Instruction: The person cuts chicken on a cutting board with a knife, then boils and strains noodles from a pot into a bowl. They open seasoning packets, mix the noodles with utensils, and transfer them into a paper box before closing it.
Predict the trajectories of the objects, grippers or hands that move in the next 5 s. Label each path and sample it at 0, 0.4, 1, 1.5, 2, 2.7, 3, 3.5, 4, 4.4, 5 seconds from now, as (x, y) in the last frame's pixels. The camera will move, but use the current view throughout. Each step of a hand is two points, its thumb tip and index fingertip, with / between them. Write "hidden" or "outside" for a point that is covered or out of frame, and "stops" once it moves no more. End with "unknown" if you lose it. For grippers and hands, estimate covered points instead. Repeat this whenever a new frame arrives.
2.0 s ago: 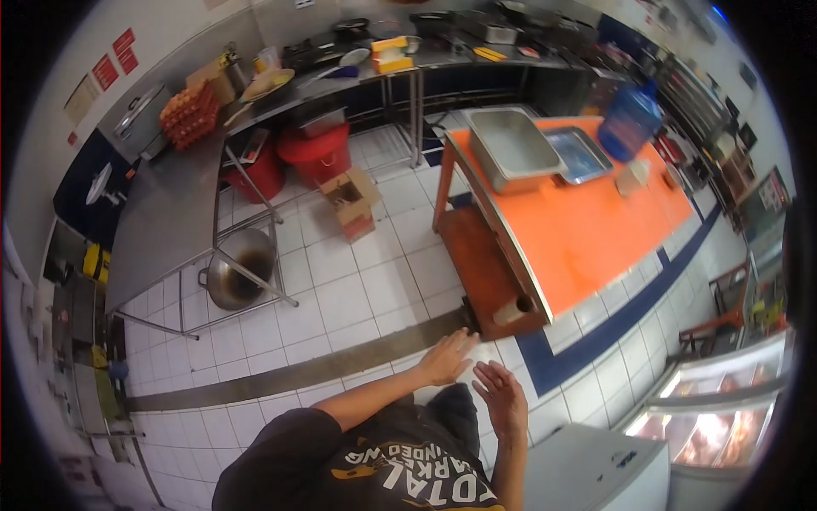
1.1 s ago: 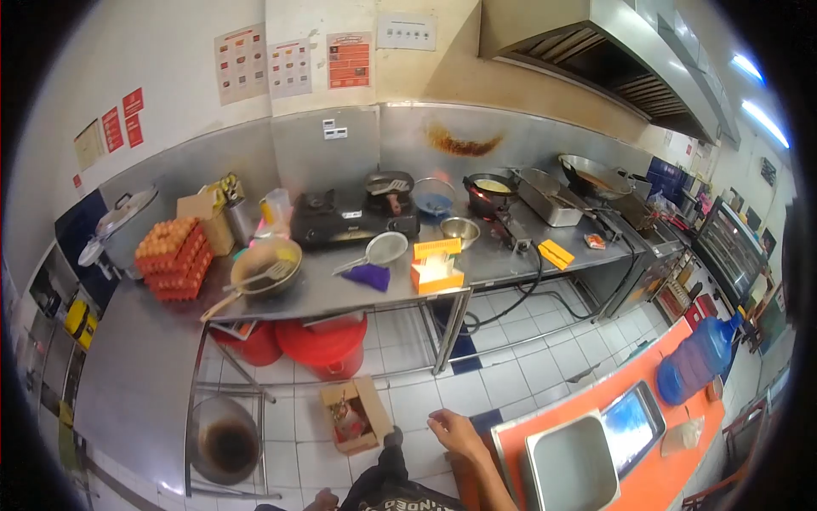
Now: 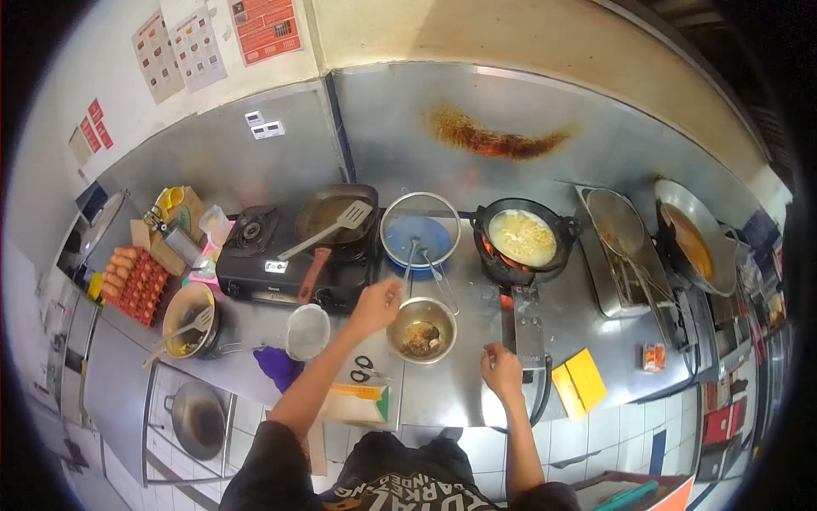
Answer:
large wire mesh strainer: (420, 230) (420, 230) (420, 230) (421, 231) (423, 228) (455, 209) (444, 210) (419, 233) stops
metal spoon and fork: (414, 255) (414, 255) (414, 253) (434, 212) (439, 202) (425, 167) (414, 178) (411, 255) stops
small orange seasoning sachet: (656, 356) (656, 356) (656, 356) (656, 356) (656, 356) (656, 356) (656, 356) (656, 356) (656, 356) (656, 356) (628, 351)
left hand: (399, 296)/(400, 287) (439, 257)/(413, 244) (418, 272)/(408, 256) (430, 221)/(430, 226) (442, 209)/(447, 216) (436, 179)/(446, 186) (424, 191)/(433, 195) (403, 265)/(401, 256) (366, 346)/(367, 338) (368, 360)/(371, 347) (365, 367)/(371, 350)
right hand: (485, 354)/(487, 350) (478, 329)/(482, 327) (463, 301)/(467, 295) (438, 290)/(447, 287) (437, 286)/(441, 282) (479, 281)/(482, 277) (468, 278)/(472, 273) (449, 284)/(455, 275) (599, 363)/(600, 362) (660, 366)/(656, 377) (633, 347)/(639, 348)

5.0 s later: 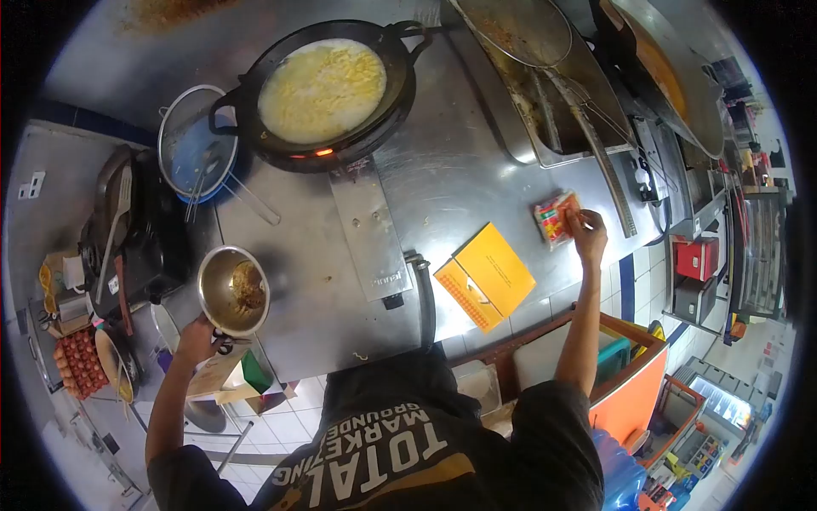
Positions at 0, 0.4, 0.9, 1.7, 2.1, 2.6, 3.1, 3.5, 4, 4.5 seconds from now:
black-handled scissors: (226, 342) (224, 340) (220, 347) (213, 334) (194, 340) (257, 370) (273, 366) (285, 363) (248, 394) (259, 385)
small orange seasoning sachet: (566, 215) (549, 216) (339, 319) (334, 302) stops
colorful instant noodle packet: (553, 221) (553, 221) (553, 221) (532, 220) (522, 224) (359, 341) (333, 357) (316, 368) (308, 375) (303, 376)
left hand: (220, 343)/(217, 320) (218, 342)/(213, 324) (219, 355)/(214, 330) (208, 344)/(204, 336) (198, 342)/(192, 337) (263, 368)/(261, 359) unknown
right hand: (573, 213)/(583, 211) (573, 220)/(573, 216) (349, 316)/(351, 312) (557, 211)/(555, 216) (548, 228)/(551, 227) (373, 356)/(383, 346) unknown

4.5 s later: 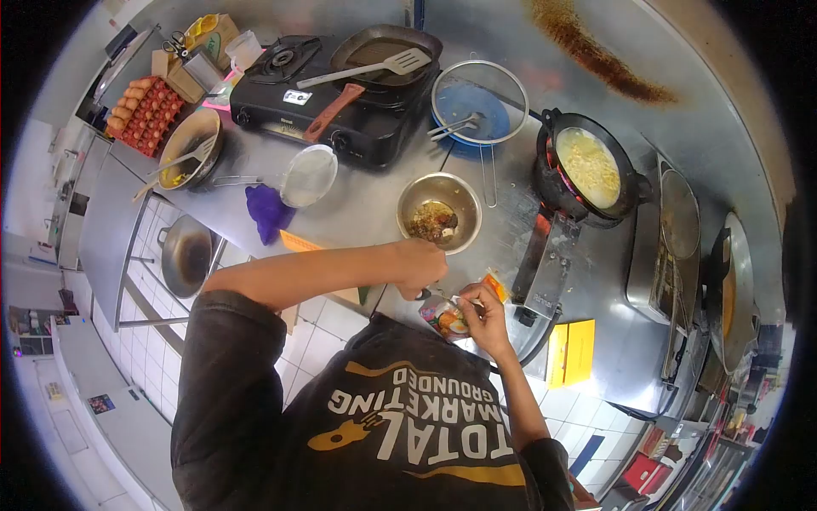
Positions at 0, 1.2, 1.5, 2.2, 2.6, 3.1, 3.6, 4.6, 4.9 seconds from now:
black-handled scissors: (431, 293) (463, 281) (434, 260) (364, 214) (354, 215) stops
colorful instant noodle packet: (447, 318) (452, 310) (446, 310) (459, 312) (461, 313) (470, 319) (464, 317) (476, 324) (473, 321)
left hand: (408, 286)/(414, 277) (418, 286)/(425, 279) (426, 290)/(433, 283) (355, 224)/(348, 212) (342, 227)/(329, 219) (458, 329)/(456, 319) (456, 331)/(456, 327) (452, 333)/(451, 332) (449, 326)/(461, 307)
right hand: (461, 302)/(464, 301) (472, 287)/(470, 291) (470, 285)/(467, 290) (494, 291)/(493, 295) (490, 300)/(489, 300) (491, 308)/(494, 297) (473, 334)/(475, 320) (485, 354)/(492, 344) (482, 348)/(492, 341)

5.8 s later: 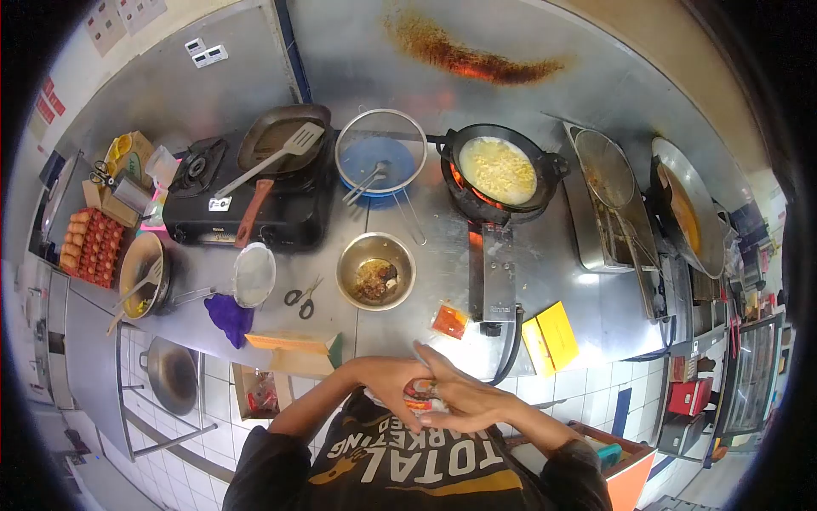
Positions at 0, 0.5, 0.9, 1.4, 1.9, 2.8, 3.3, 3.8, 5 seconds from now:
large wire mesh strainer: (382, 151) (382, 151) (382, 151) (382, 151) (382, 151) (382, 146) (385, 115) (550, 112) (526, 161)
metal spoon and fork: (368, 183) (368, 183) (368, 183) (368, 183) (368, 183) (368, 172) (356, 138) (443, 127) (518, 167)
colorful instant noodle packet: (420, 393) (419, 402) (393, 387) (394, 340) stops
silver seasoning sachet: hidden hidden (433, 376) (424, 348) stops
left hand: (409, 431)/(441, 397) (398, 427)/(428, 400) (378, 415)/(403, 380) (406, 357)/(379, 324) (307, 288)/(297, 286) (354, 196)/(350, 187) (331, 163)/(331, 169) (419, 143)/(415, 144) (513, 164)/(504, 160)
right hand: (424, 420)/(418, 388) (448, 422)/(428, 398) (448, 374)/(442, 369) (427, 349)/(429, 339) (466, 328)/(468, 320) (399, 217)/(410, 210) (413, 206)/(419, 203) (575, 205)/(579, 165) (535, 225)/(540, 204)

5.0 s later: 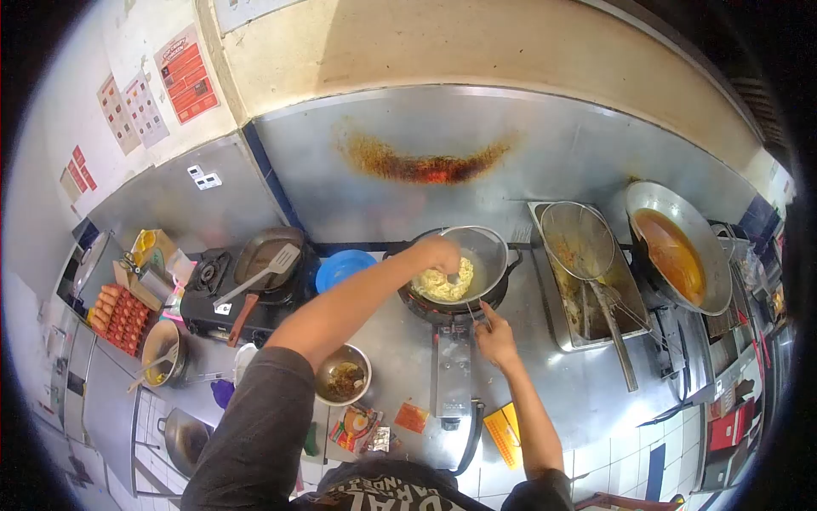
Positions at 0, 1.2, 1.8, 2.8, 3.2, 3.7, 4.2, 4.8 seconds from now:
large wire mesh strainer: (460, 264) (448, 254) (445, 257) (429, 256) (399, 264) (358, 263) (348, 264) (345, 264)
metal spoon and fork: (452, 272) (356, 270) (330, 279) (349, 286) stops
left hand: (443, 271)/(437, 268) (337, 279)/(341, 287) (323, 294)/(326, 299) (308, 308)/(306, 314) (202, 232)/(197, 219) (217, 210)/(207, 189) stops
right hand: (477, 325)/(484, 302) (467, 315)/(475, 294) (465, 317)/(475, 297) (463, 326)/(471, 304) (449, 328)/(460, 310) (427, 337)/(440, 320) (423, 346)/(429, 323) (414, 343)/(429, 322)

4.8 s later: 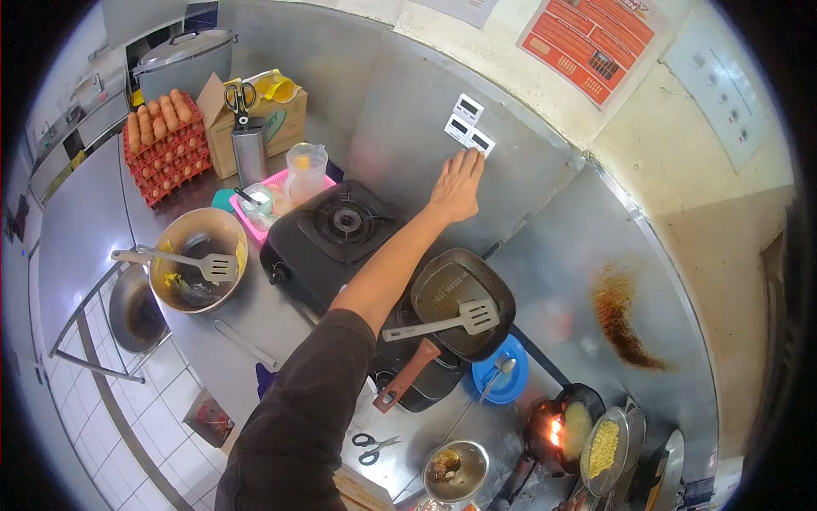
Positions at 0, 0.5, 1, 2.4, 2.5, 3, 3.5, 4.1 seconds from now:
large wire mesh strainer: (605, 451) (601, 453) (600, 454) (594, 458) (598, 457) (596, 473) (586, 507) (520, 504)
open orange, white and green paper box: (363, 492) (363, 492) (363, 492) (363, 492) (363, 492) (348, 490) (355, 452) (355, 455)
left hand: (469, 188)/(480, 154) (467, 188)/(480, 154) (463, 188)/(475, 154) (462, 188)/(475, 159) (461, 200)/(475, 176) outside/(374, 494) (346, 491)/(345, 468) (345, 496)/(342, 470)
right hand: (566, 502)/(580, 491) (563, 503)/(574, 494) (560, 508)/(574, 495) (555, 510)/(568, 498) (559, 510)/(571, 500) outside/(574, 507) outside outside

